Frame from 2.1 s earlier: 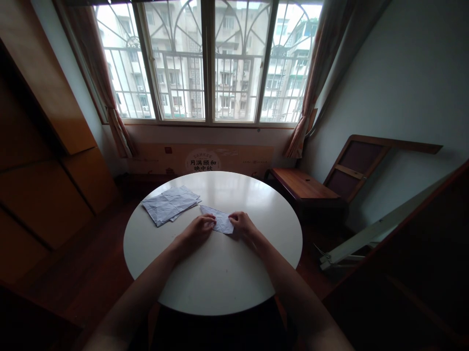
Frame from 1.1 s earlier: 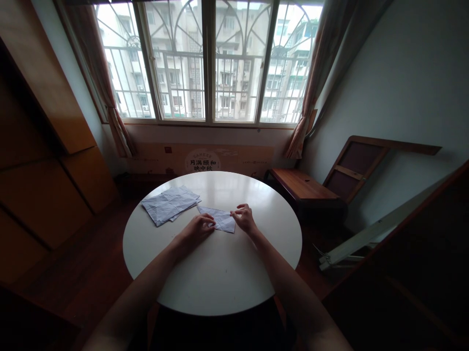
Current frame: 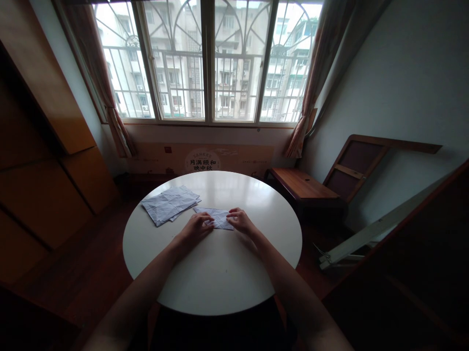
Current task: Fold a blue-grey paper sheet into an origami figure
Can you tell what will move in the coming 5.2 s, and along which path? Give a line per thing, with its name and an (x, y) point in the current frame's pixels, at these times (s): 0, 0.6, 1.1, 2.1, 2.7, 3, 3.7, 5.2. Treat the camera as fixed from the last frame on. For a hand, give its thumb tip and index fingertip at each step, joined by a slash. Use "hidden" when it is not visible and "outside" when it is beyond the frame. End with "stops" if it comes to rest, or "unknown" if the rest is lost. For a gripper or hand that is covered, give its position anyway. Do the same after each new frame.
left hand: (215, 227)/(216, 223) (215, 226)/(215, 225) (215, 228)/(216, 225) (211, 222)/(216, 213) (213, 223)/(217, 225) stops
right hand: (227, 219)/(225, 218) (223, 231)/(221, 219) (230, 223)/(223, 221) (233, 216)/(232, 214) (235, 218)/(234, 215) (229, 218)/(224, 216) (227, 220)/(224, 219) (225, 222)/(222, 220)

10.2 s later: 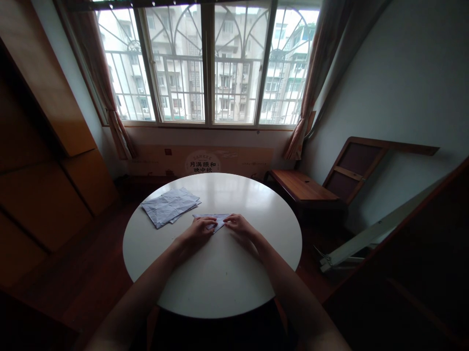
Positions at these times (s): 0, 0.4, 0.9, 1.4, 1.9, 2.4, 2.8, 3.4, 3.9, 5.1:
right hand: (225, 224)/(222, 223) (225, 224)/(222, 223) (225, 224)/(222, 223) (225, 224)/(222, 223) (226, 223)/(223, 222) (238, 218)/(235, 214) (236, 222)/(228, 222) (241, 215)/(235, 214) (235, 220)/(230, 222) (231, 223)/(227, 221)

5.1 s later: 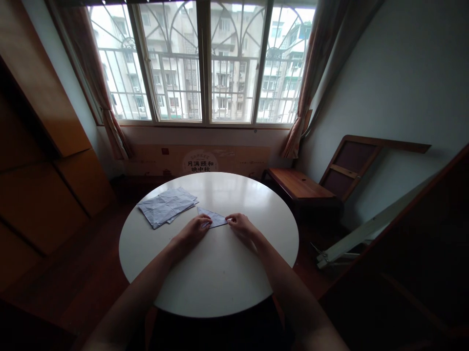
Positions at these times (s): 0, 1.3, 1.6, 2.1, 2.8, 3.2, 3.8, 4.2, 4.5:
right hand: (229, 222)/(225, 220) (236, 216)/(236, 220) (232, 219)/(231, 217) (233, 219)/(231, 217) (225, 220)/(221, 217) (228, 219)/(225, 217) (229, 217)/(228, 213) (226, 222)/(226, 219) (227, 221)/(225, 218)

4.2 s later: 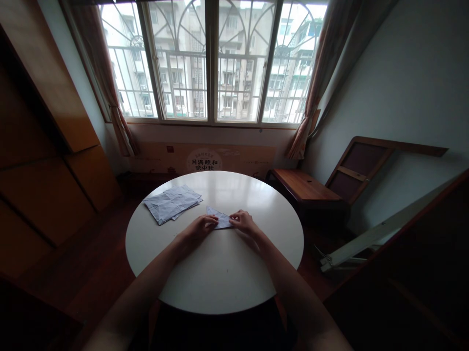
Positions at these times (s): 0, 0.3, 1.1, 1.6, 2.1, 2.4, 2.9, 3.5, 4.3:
left hand: (217, 225)/(220, 224) (217, 225)/(220, 225) (213, 221)/(212, 218) stops

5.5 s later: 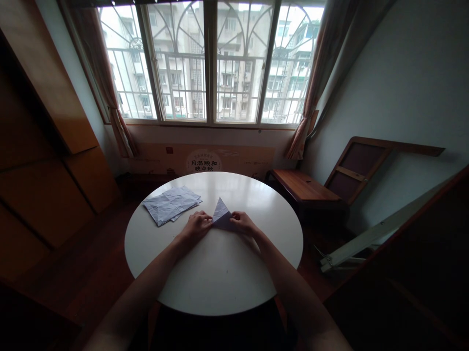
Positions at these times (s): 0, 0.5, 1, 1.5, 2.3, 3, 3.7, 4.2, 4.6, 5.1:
left hand: (212, 223)/(213, 220) (212, 223)/(214, 221) (212, 223)/(213, 219) (212, 213)/(213, 212) (209, 216)/(209, 214) (214, 227)/(220, 224) stops
right hand: (230, 220)/(228, 220) (231, 219)/(229, 218) (230, 216)/(227, 215) (225, 217)/(221, 216) (229, 215)/(228, 210) (226, 222)/(224, 221) stops

